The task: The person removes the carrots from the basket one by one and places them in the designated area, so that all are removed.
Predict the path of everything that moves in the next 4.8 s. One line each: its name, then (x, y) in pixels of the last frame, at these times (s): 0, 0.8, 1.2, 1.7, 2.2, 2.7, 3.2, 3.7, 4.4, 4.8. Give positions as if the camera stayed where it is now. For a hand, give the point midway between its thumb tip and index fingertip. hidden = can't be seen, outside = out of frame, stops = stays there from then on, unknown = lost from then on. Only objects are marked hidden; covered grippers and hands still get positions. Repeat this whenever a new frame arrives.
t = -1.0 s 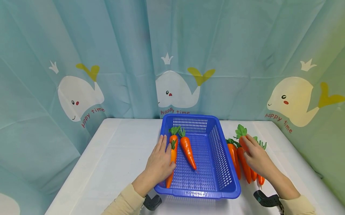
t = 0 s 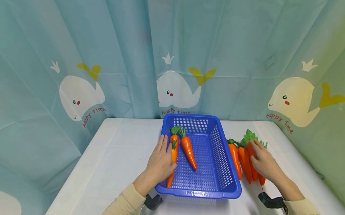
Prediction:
orange carrot with broad leaves: (252, 151) (275, 150) (278, 157) (269, 162) (272, 165) stops
right hand: (252, 148) (274, 145) (278, 152) (270, 156) (264, 147) (247, 136) (230, 131) (217, 130) (201, 134) (196, 137)

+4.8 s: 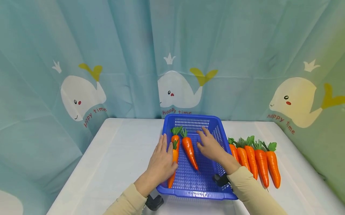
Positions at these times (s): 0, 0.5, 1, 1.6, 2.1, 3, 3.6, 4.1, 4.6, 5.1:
orange carrot with spiky stalks: (189, 150) (189, 151) (191, 148) (192, 147) (193, 145) (193, 144) (195, 143) (195, 142) (197, 141) (198, 140)
right hand: (197, 137) (188, 141) (186, 147) (187, 147) (189, 144) (189, 141) (188, 144) (189, 144) (193, 140) (192, 140)

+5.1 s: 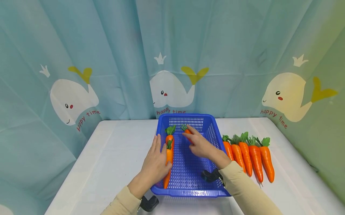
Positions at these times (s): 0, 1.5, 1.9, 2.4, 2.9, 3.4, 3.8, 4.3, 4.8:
orange carrot with spiky stalks: (192, 139) (197, 138) (199, 138) (202, 136) (208, 134) (214, 132) (222, 131) (232, 131) (240, 133)
right hand: (187, 139) (193, 141) (195, 138) (200, 135) (205, 132) (212, 131) (219, 130) (230, 130) (237, 131)

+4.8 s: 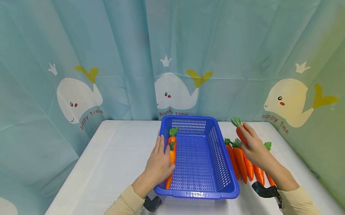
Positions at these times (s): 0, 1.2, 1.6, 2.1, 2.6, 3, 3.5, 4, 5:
orange carrot with spiky stalks: (243, 136) (260, 143) (269, 145) (280, 150) (284, 156) (283, 161) (278, 168) stops
right hand: (240, 134) (258, 140) (266, 142) (276, 147) (280, 153) (279, 156) (275, 158) (269, 150) (235, 131)

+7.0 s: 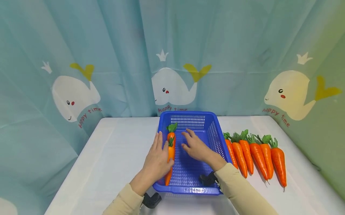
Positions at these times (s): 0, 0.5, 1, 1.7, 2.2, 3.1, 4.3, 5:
orange carrot with broad leaves: (172, 139) (172, 139) (172, 139) (172, 139) (177, 140) (185, 136) (184, 137) (186, 133)
slim light-orange carrot: (170, 162) (170, 162) (170, 162) (171, 162) (174, 162) (188, 152) (187, 148) (187, 148)
right hand: (182, 139) (178, 143) (173, 153) (170, 153) (174, 151) (181, 147) (182, 140) (183, 138)

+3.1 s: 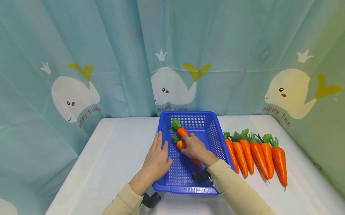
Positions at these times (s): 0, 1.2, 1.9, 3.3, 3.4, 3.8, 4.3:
orange carrot with broad leaves: (184, 136) (184, 137) (186, 133) (192, 130) (193, 129) (200, 127) (210, 126)
right hand: (181, 147) (182, 140) (183, 138) (191, 129) (192, 128) (200, 126) (211, 126)

